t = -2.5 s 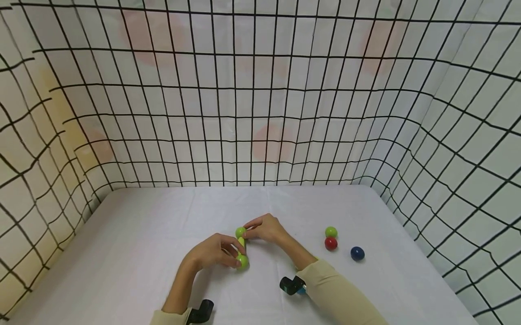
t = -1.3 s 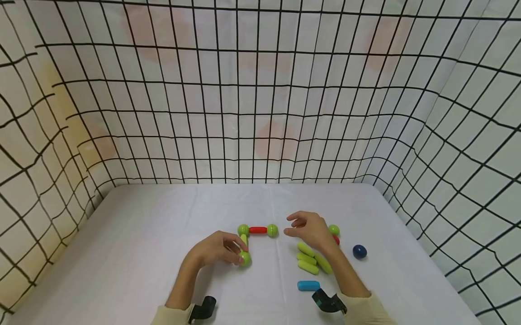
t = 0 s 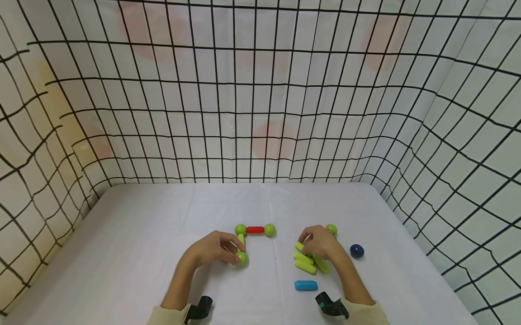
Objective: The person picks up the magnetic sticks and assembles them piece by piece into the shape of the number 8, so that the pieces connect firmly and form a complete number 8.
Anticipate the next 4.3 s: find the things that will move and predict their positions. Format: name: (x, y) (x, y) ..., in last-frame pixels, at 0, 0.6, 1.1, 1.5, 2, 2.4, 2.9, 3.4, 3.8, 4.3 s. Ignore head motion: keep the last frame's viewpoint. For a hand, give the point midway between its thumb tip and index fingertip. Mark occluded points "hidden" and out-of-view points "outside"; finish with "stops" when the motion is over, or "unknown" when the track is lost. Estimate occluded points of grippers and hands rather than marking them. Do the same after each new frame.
lime green magnetic stick: (304, 249) (303, 248) (302, 248) (301, 245) (292, 239) (279, 242) (267, 250) (261, 257) stops
right hand: (305, 246) (304, 245) (305, 246) (304, 244) (295, 238) (282, 241) (270, 248) (263, 255) stops

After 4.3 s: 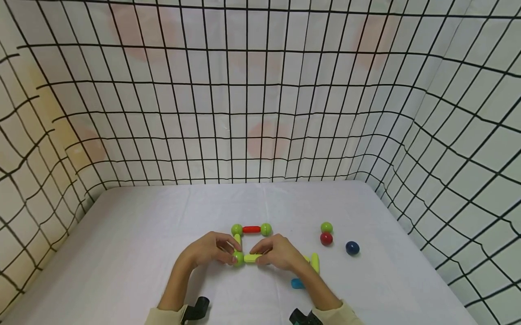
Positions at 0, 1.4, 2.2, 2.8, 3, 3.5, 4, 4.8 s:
right hand: (257, 257) (256, 257) (280, 234) (315, 218) (323, 216) (329, 219) stops

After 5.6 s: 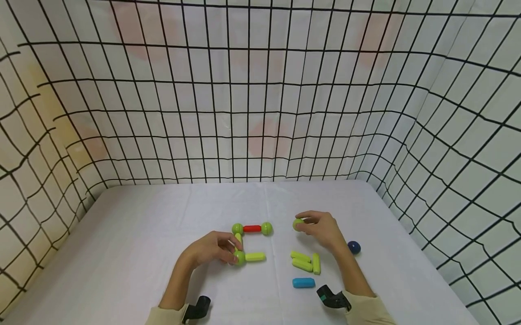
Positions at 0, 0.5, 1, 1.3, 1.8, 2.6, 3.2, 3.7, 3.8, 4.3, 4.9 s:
lime green magnetic ball: (299, 224) (286, 234) (277, 244) (275, 247) (272, 254) stops
right hand: (300, 221) (287, 232) (277, 241) (276, 245) (272, 252) (271, 254) (271, 254) (284, 242) (289, 239) (304, 240) (298, 255)

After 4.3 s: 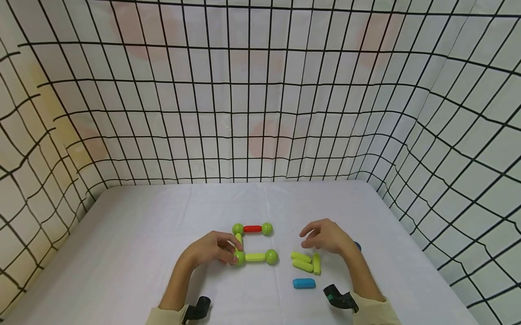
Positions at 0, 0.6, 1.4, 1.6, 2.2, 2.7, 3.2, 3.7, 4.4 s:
lime green magnetic stick: (301, 257) (302, 257) (300, 255) (300, 255) (298, 253) (291, 242) (279, 238) (274, 237) (271, 239)
right hand: (304, 241) (298, 255) (298, 251) (298, 252) (296, 250) (290, 237) (280, 232) (276, 230) (274, 232)

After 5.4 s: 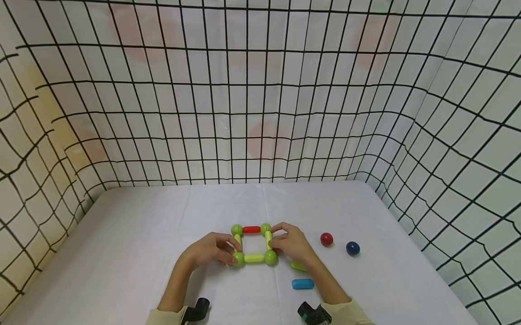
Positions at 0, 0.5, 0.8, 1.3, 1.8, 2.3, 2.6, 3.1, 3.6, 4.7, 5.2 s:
lime green magnetic stick: (255, 258) (255, 258) (255, 258) (254, 258) (254, 253) (254, 246) stops
lime green magnetic ball: (271, 257) (271, 257) (271, 257) (270, 258) (270, 252) (270, 245) stops
lime green magnetic stick: (269, 241) (269, 241) (268, 242) (268, 241) (267, 237) (267, 230) stops
lime green magnetic stick: (300, 266) (300, 266) (300, 266) (300, 266) (300, 266) (300, 266) (300, 266) (300, 266) (301, 267) (288, 254) (282, 252)
left hand: (242, 256) (242, 256) (242, 256) (242, 255) (243, 250) (243, 242) stops
right hand: (273, 237) (273, 239) (273, 239) (273, 239) (273, 240) (273, 237) (275, 237) (290, 253) (298, 266) (286, 248) (280, 246)

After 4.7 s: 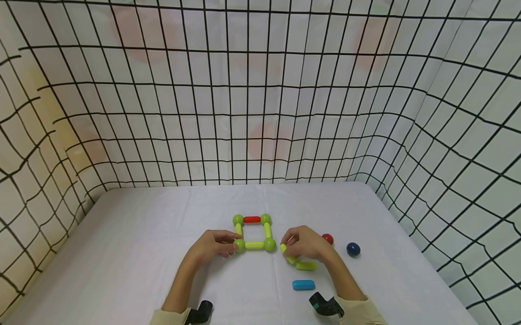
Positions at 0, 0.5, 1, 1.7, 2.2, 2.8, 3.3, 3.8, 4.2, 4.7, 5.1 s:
lime green magnetic stick: (288, 255) (282, 253) (270, 248) (254, 254) (248, 260) (243, 260) stops
right hand: (287, 249) (280, 247) (270, 244) (256, 253) (250, 259) (247, 260) stops

